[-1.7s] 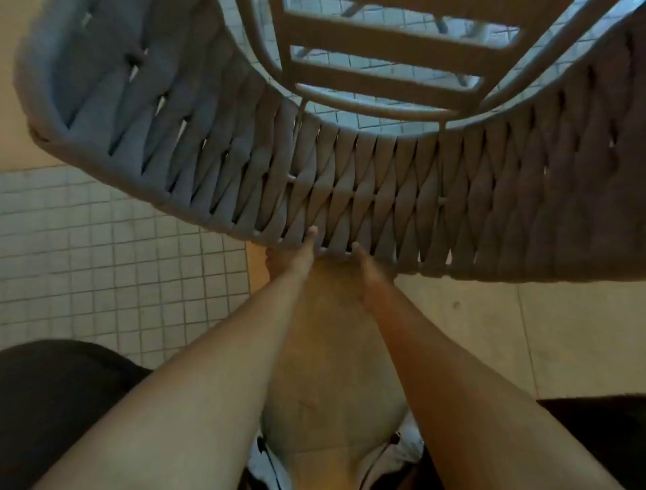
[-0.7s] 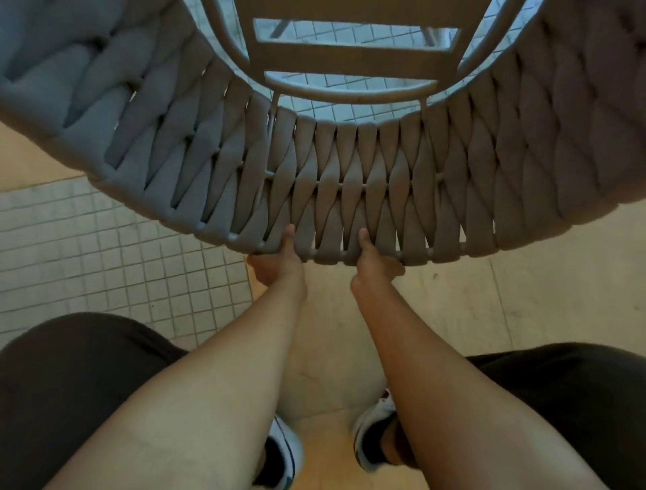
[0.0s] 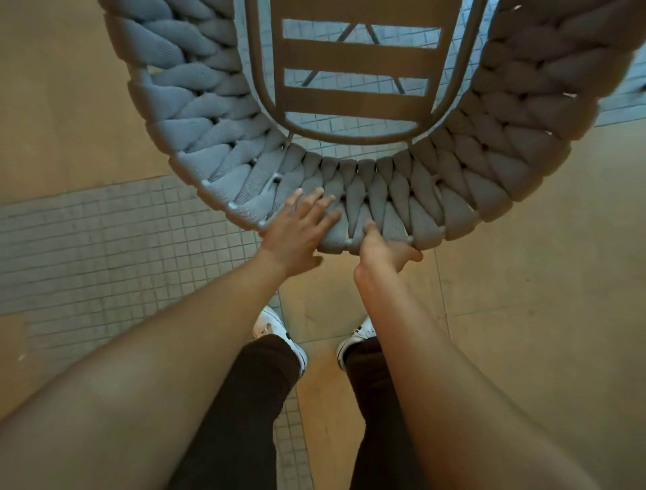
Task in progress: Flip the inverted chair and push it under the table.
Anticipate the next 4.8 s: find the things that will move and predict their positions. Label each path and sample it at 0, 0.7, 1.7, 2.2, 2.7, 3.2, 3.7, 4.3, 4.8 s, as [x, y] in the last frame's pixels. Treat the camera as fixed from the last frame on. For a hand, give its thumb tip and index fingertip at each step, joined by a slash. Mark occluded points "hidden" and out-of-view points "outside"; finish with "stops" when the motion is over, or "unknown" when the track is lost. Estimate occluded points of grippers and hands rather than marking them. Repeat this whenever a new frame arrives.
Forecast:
woven chair with bare slatted seat: [353, 126] [365, 43] outside outside outside outside outside outside outside
left hand: [324, 254]/[336, 207] [282, 142]/[316, 125] [333, 13]/outside outside outside outside outside outside outside
right hand: [368, 221]/[401, 244] [323, 176]/[344, 141] [346, 22]/[376, 20] outside outside outside outside outside outside

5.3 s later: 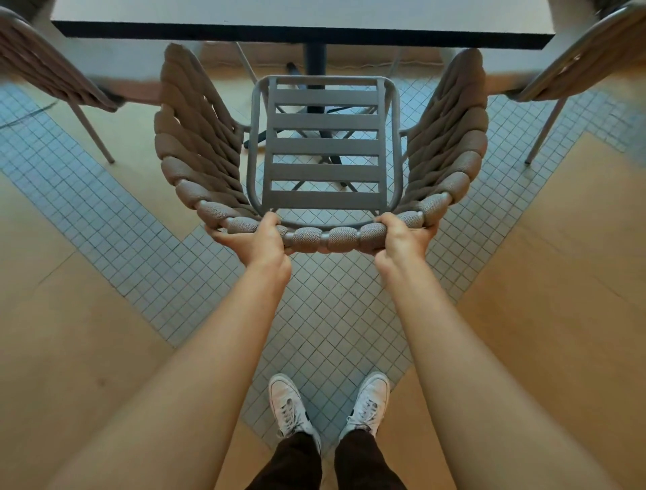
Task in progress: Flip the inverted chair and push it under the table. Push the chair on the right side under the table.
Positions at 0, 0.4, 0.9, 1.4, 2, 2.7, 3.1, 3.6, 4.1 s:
woven chair with bare slatted seat: [323, 149] [321, 151] [390, 154] stops
left hand: [278, 221]/[220, 225] [272, 221]/[215, 225] [323, 296]/[288, 263] [481, 330]/[436, 274] outside outside outside outside outside
right hand: [372, 218]/[418, 211] [369, 221]/[412, 217] [366, 275]/[418, 240] [516, 346]/[571, 288] outside outside outside outside outside

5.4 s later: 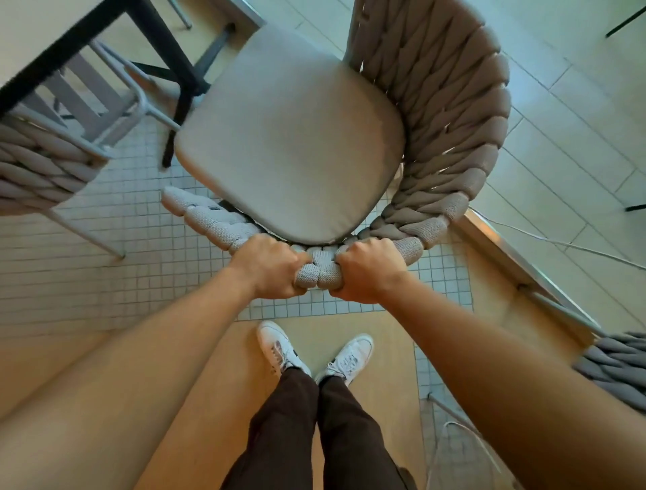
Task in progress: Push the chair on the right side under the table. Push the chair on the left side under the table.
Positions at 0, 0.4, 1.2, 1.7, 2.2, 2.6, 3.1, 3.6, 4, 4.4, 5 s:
woven chair with gray seat cushion: [333, 152] [318, 133] [308, 125] [291, 127] [277, 132] [274, 134] [275, 134] [273, 131] [278, 130] [280, 105] [280, 105]
left hand: [308, 283]/[307, 259] [275, 255]/[278, 236] [384, 244]/[358, 204] [349, 230]/[335, 214] [316, 238]/[308, 216] [314, 237]/[306, 212] [358, 215]/[334, 205] [358, 212]/[335, 205] [366, 216]/[331, 192] [271, 238]/[223, 211] outside
right hand: [330, 284]/[344, 266] [292, 262]/[313, 246] [398, 214]/[392, 192] [376, 207]/[379, 183] [345, 222]/[364, 194] [342, 223]/[350, 195] [391, 175]/[386, 163] [390, 173]/[383, 163] [378, 193]/[357, 160] [292, 219]/[273, 168] [30, 425]/[25, 336]

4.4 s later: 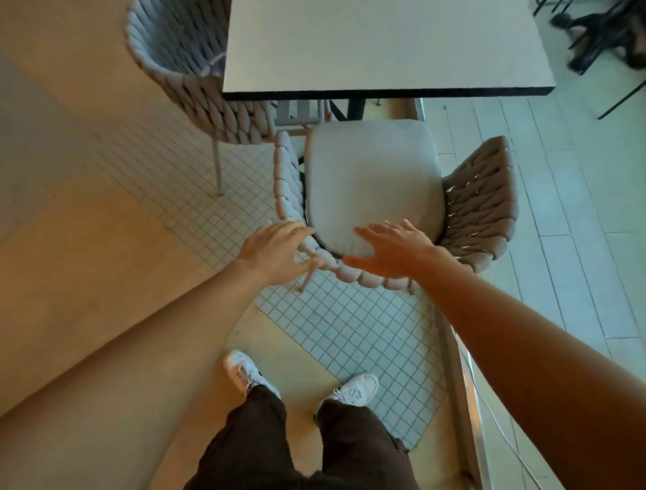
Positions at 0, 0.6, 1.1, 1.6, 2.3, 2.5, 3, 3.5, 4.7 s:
left hand: [324, 257]/[312, 225] [131, 243]/[127, 210] [43, 198]/[36, 180] [6, 95]/[0, 83] outside outside outside outside outside
right hand: [342, 257]/[355, 225] [155, 242]/[181, 203] [76, 190]/[101, 158] [37, 99]/[67, 83] outside/[34, 1] outside outside outside outside

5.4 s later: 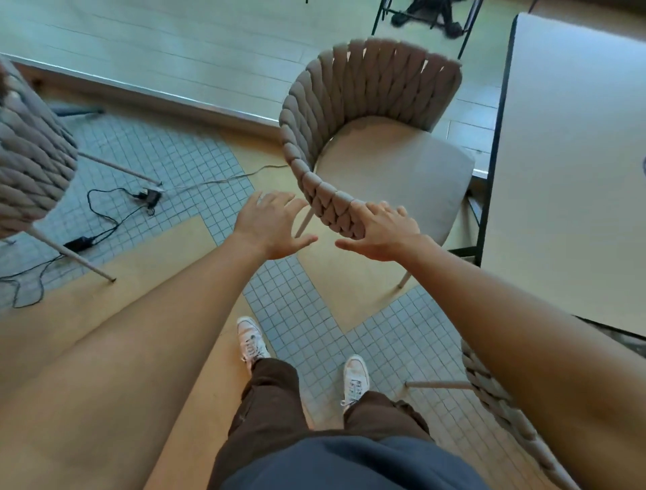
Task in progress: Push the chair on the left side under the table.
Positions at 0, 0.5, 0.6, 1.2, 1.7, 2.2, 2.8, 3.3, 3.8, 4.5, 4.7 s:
woven chair with gray seat cushion: [378, 152] [378, 152] [378, 152] [378, 152] [375, 155] [386, 165] [399, 169] [395, 170] [403, 172] [429, 170] [427, 169]
left hand: [317, 234]/[304, 198] [280, 180]/[287, 152] [282, 172]/[290, 147] [288, 152]/[304, 138] [284, 137]/[300, 139] [298, 150]/[304, 152] [304, 130]/[322, 138] [308, 112]/[323, 120] [320, 117]/[333, 125] [346, 116]/[359, 124] [346, 113]/[359, 120]
right hand: [337, 242]/[354, 204] [294, 202]/[333, 171] [292, 198]/[331, 166] [285, 167]/[322, 146] [287, 153]/[304, 158] [299, 171]/[313, 177] [304, 164]/[324, 171] [302, 126]/[315, 151] [314, 139]/[325, 156] [344, 135]/[357, 152] [342, 134]/[354, 149]

